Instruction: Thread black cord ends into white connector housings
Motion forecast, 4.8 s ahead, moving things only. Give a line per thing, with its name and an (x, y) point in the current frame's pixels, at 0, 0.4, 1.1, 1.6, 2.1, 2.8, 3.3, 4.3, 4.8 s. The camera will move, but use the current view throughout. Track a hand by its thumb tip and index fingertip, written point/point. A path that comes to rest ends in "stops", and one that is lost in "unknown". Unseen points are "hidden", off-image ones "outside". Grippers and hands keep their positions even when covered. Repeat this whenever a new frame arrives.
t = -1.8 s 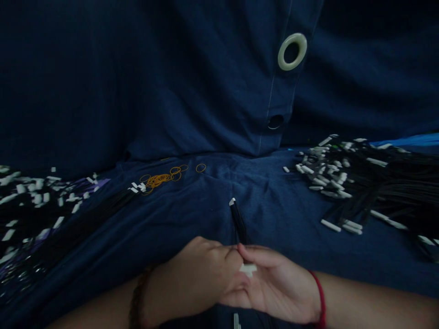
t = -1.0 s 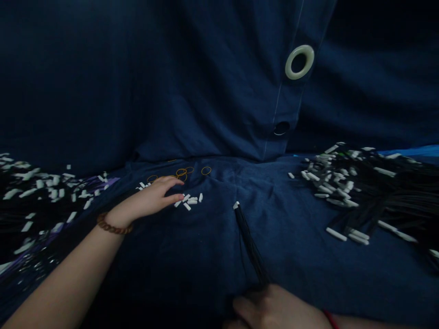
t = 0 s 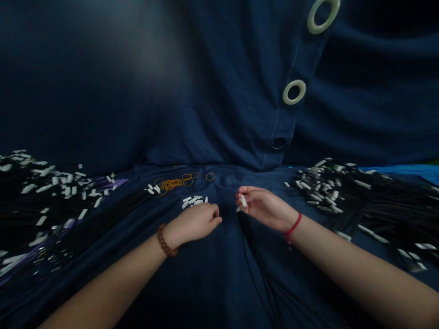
black cord bundle with white tip: (259, 270) (268, 272) (264, 258) (258, 270) (261, 274) (260, 276) (261, 275) (260, 275) (264, 270)
white connector housing: (244, 200) (267, 226) (262, 221) (261, 228) (257, 231) (256, 232) (257, 230) (254, 234) (241, 218)
left hand: (224, 218)/(221, 218) (255, 209)/(254, 207) (243, 216)/(249, 215) (250, 235)/(255, 244) (252, 238)/(258, 250) (247, 236)/(247, 250) (247, 230)/(248, 241) (253, 237)/(253, 235) (242, 219)/(240, 224)
right hand: (238, 193)/(236, 193) (270, 221)/(264, 213) (261, 216)/(257, 217) (261, 223)/(258, 228) (257, 231)/(254, 233) (259, 234)/(251, 232) (259, 233)/(252, 232) (256, 233)/(248, 235) (275, 274)/(267, 295)

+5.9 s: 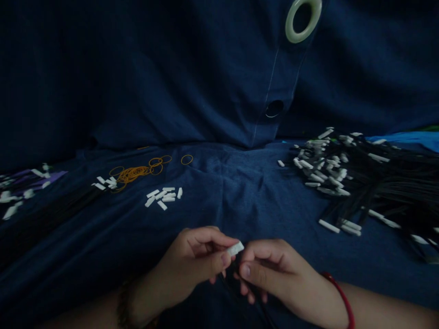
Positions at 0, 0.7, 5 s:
white connector housing: (236, 249) (235, 247) (230, 239)
left hand: (234, 256)/(241, 248) (235, 255)/(237, 248) (231, 244)/(233, 240)

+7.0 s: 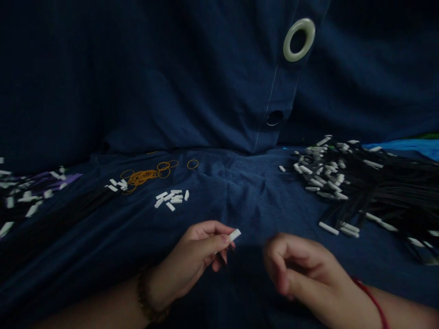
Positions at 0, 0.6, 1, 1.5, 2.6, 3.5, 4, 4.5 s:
black cord bundle with white tip: (239, 291) (242, 284) (242, 279) (241, 278) (241, 280) (241, 282) (246, 287) (246, 288)
white connector housing: (235, 235) (234, 235) (233, 234) (233, 235) (233, 238) (234, 239) (237, 241) (239, 244)
left hand: (233, 238)/(236, 237) (234, 236)/(235, 236) (234, 238)/(235, 237) (232, 237)/(237, 226) (233, 239)/(237, 232) (235, 245)/(239, 235) (238, 247)/(240, 239) (241, 249)/(245, 242)
right hand: (267, 267)/(279, 278) (263, 272)/(254, 249) unknown

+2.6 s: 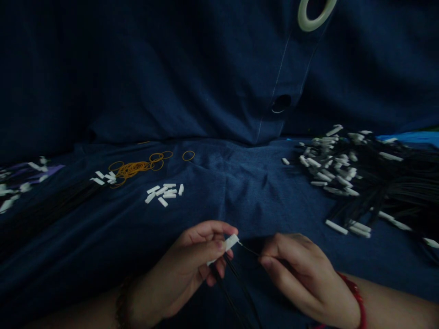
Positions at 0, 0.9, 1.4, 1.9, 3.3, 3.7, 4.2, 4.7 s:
black cord bundle with white tip: (239, 293) (240, 293) (245, 299) (246, 301) stops
white connector housing: (231, 241) (232, 241) (235, 244) (238, 247) (233, 239) stops
left hand: (231, 244)/(235, 234) (234, 249)/(238, 237) (236, 252)/(239, 241) (240, 254)/(244, 245) (230, 241)/(236, 232) stops
right hand: (268, 258)/(270, 275) (265, 257)/(271, 273) (252, 253)/(249, 265) (255, 257)/(251, 270) (252, 285)/(253, 305) (254, 267)/(255, 286) unknown

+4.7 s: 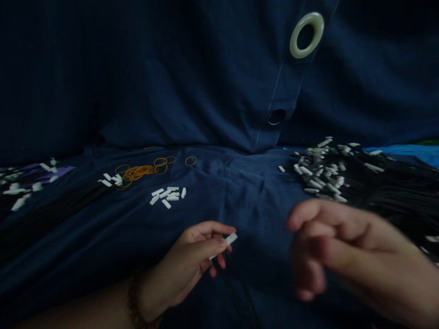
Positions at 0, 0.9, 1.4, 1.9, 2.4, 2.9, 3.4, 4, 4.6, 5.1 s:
white connector housing: (231, 239) (235, 241) (236, 244) (240, 251) (232, 237) (230, 236) (234, 241) (234, 241) (231, 237) (231, 239)
left hand: (228, 240)/(234, 233) (233, 243)/(238, 236) (237, 248)/(240, 241) (240, 256)/(245, 248) (232, 239)/(235, 233) (230, 238)/(234, 232) (233, 244)/(237, 236) (235, 245)/(238, 236) (232, 243)/(237, 234) (231, 242)/(236, 234)

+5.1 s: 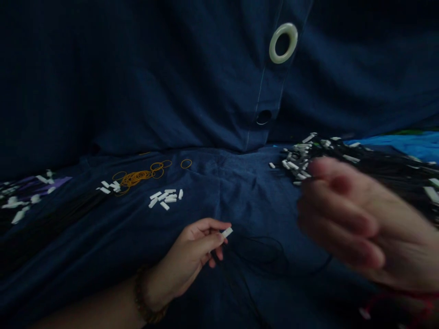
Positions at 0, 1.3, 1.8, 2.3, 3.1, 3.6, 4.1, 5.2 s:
black cord bundle with white tip: (241, 281) (231, 272) (231, 272) (235, 274) (234, 273) (233, 274) (234, 271) (233, 276)
left hand: (226, 235)/(231, 228) (218, 235)/(222, 229) (224, 237)/(226, 231) (229, 242)/(233, 236) (220, 231)/(225, 224) stops

